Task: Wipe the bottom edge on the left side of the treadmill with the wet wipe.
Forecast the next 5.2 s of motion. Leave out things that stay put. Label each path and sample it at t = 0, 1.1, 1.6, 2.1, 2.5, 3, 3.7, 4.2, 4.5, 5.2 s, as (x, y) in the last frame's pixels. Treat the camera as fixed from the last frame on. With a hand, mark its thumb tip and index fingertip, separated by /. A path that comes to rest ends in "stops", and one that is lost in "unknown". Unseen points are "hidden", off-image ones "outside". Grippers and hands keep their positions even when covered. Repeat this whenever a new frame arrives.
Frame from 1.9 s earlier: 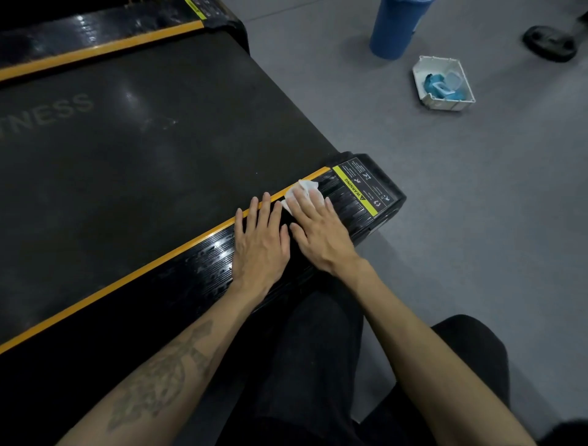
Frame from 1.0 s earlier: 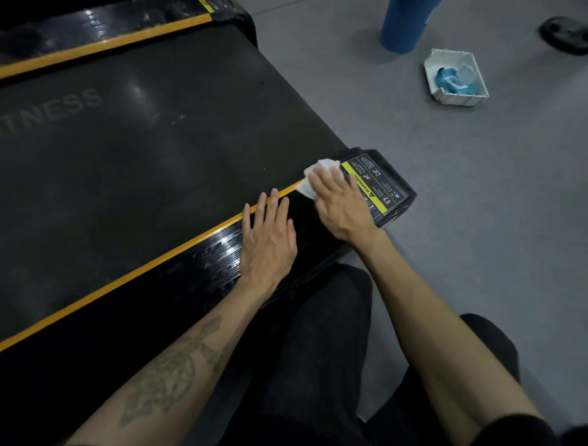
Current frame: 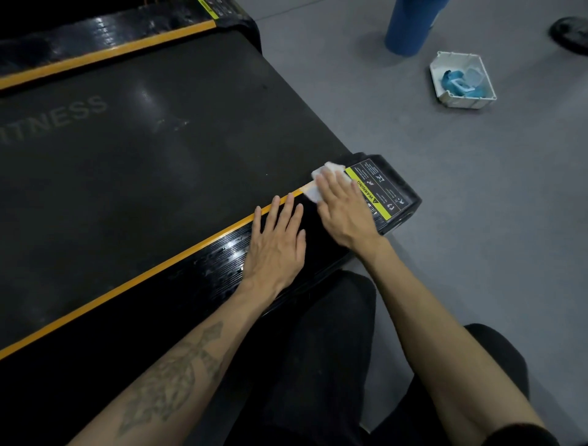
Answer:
white wet wipe: (327, 181) (337, 190) (345, 194) (344, 202) (346, 201) (359, 203) (362, 210) (359, 225) (369, 220) (390, 206)
left hand: (301, 230)/(295, 205) (308, 233)/(302, 206) (308, 233)/(302, 207) (308, 233)/(302, 207) (309, 233)/(306, 208) (312, 235)/(309, 210) (318, 231)/(315, 208) (323, 231)/(316, 204) (323, 228)/(314, 207) (349, 209)/(336, 187)
right hand: (320, 199)/(320, 173) (333, 209)/(338, 181) (330, 218)/(337, 188) (342, 228)/(340, 198) (344, 224)/(344, 194) (343, 226)/(351, 197) (350, 232)/(356, 204) (346, 252)/(351, 220) (351, 244)/(359, 213) (381, 225)/(389, 199)

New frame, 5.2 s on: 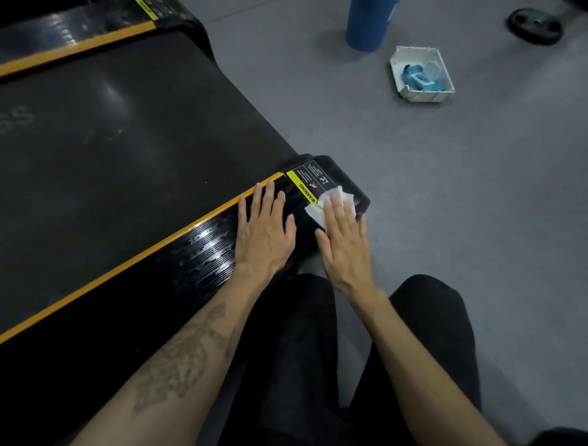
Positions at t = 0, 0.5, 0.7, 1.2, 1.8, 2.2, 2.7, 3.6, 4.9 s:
white wet wipe: (331, 208) (336, 212) (336, 198) (335, 197) (321, 188) (315, 184) (314, 172) (307, 165) (297, 160)
right hand: (321, 229)/(331, 201) (321, 239)/(332, 208) (333, 220)/(336, 193) (326, 219)/(332, 192) (310, 211)/(310, 186) (308, 207)/(305, 183) (311, 191)/(308, 170) (303, 187)/(298, 171) (296, 174)/(284, 170)

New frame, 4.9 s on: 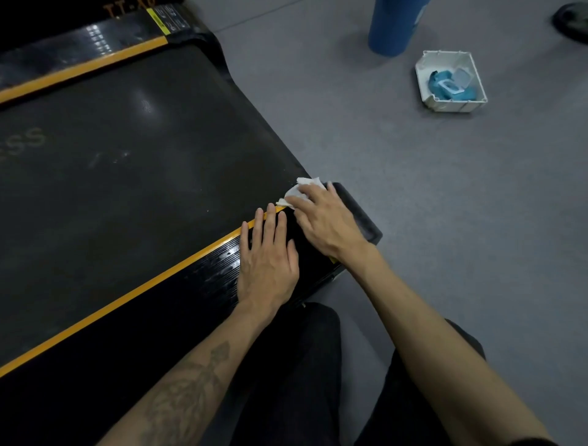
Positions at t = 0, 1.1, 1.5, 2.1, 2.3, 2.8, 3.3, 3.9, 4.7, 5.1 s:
white wet wipe: (302, 192) (330, 195) (335, 198) (335, 198) (340, 204) (348, 209) (359, 227) (356, 216) (353, 203) (351, 202)
left hand: (289, 241)/(277, 213) (297, 242)/(285, 213) (298, 242)/(285, 212) (304, 243)/(289, 213) (307, 246)/(294, 213) (308, 245)/(294, 213) (308, 244)/(294, 213) (318, 245)/(309, 216) (315, 238)/(303, 210) (314, 235)/(300, 206)
right hand: (300, 208)/(289, 201) (319, 218)/(319, 200) (314, 216)/(325, 193) (328, 212)/(340, 190) (321, 222)/(331, 199) (344, 223)/(352, 199) (341, 243)/(352, 218) (360, 228)/(365, 206) (351, 212)/(357, 197) (346, 211)/(361, 199)

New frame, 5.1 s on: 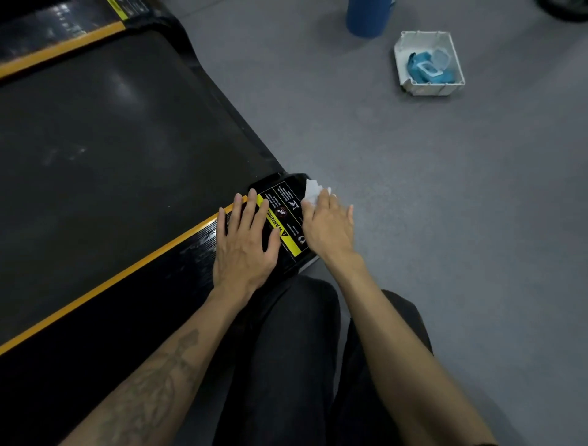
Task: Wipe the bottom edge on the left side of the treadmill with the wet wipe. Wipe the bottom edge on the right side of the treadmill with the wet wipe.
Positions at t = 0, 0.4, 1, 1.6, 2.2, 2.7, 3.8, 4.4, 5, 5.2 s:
white wet wipe: (316, 192) (315, 184) (290, 171) (293, 184) (294, 204) (332, 170) hidden hidden hidden outside
left hand: (274, 228)/(261, 199) (274, 227)/(261, 199) (274, 226)/(262, 198) (273, 226)/(262, 199) (276, 228)/(268, 203) (299, 210)/(284, 156) unknown
right hand: (309, 201)/(327, 189) (303, 195)/(321, 184) (290, 173)/(290, 171) (290, 202)/(281, 181) (298, 219)/(294, 202) (344, 198)/(336, 162) unknown

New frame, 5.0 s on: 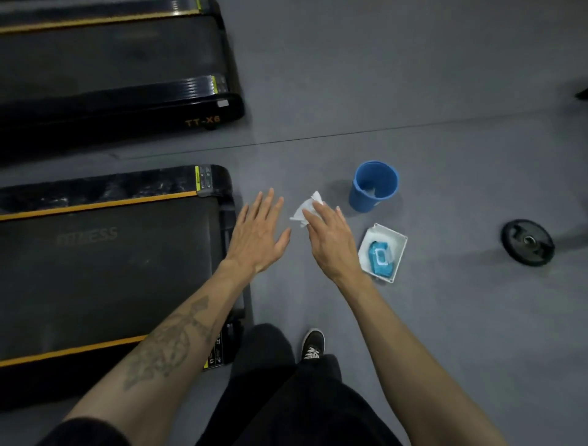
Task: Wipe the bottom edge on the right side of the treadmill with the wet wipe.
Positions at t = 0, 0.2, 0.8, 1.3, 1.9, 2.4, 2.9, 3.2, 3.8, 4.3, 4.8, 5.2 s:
white wet wipe: (308, 209) (301, 185) (248, 79) (194, 32) (127, 15) (60, 23) (49, 73) (80, 99) (182, 168) (194, 173) (194, 174) (200, 173)
left hand: (287, 229)/(278, 196) (280, 202)/(268, 174) (237, 101)/(220, 85) (196, 45)/(175, 47) (138, 21)/(114, 33) (91, 46)/(63, 55) (73, 70)/(67, 98) (99, 91)/(105, 118) (189, 160)/(196, 176) (204, 169)/(207, 178) (203, 168)/(207, 177) (211, 169)/(216, 177)
right hand: (313, 226)/(310, 210) (306, 198)/(303, 187) (254, 86)/(250, 85) (203, 35)/(196, 39) (138, 12)/(130, 22) (72, 15)/(68, 31) (55, 63)/(54, 79) (80, 88)/(86, 103) (180, 161)/(184, 170) (197, 165)/(196, 173) (199, 162)/(197, 173) (202, 161)/(203, 171)

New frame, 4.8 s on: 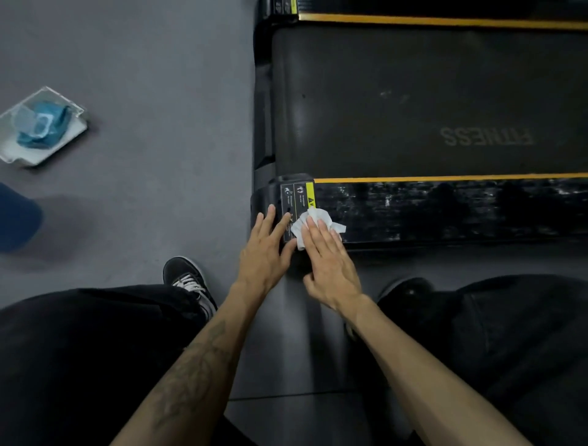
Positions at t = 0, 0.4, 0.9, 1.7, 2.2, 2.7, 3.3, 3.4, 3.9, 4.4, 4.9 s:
white wet wipe: (315, 227) (302, 232) (300, 229) (297, 228) (288, 231) (274, 228) (271, 226) (267, 232) (258, 220) (254, 208) (260, 192)
left hand: (294, 239)/(285, 212) (275, 238)/(266, 219) (269, 239)/(262, 218) (265, 239)/(261, 220) (250, 238)/(251, 225) (245, 242)/(246, 231) (241, 245)/(242, 234) (236, 248)/(236, 235) (232, 244)/(234, 233) (244, 254)/(240, 243) (255, 251)/(248, 237)
right hand: (310, 278)/(309, 227) (302, 284)/(295, 234) (308, 271)/(293, 226) (303, 271)/(295, 224) (297, 277)/(284, 232) (287, 266)/(265, 232) (268, 260)/(262, 232) (266, 270)/(260, 240) (245, 253)/(245, 232) (244, 233)/(242, 217) (249, 211)/(248, 195)

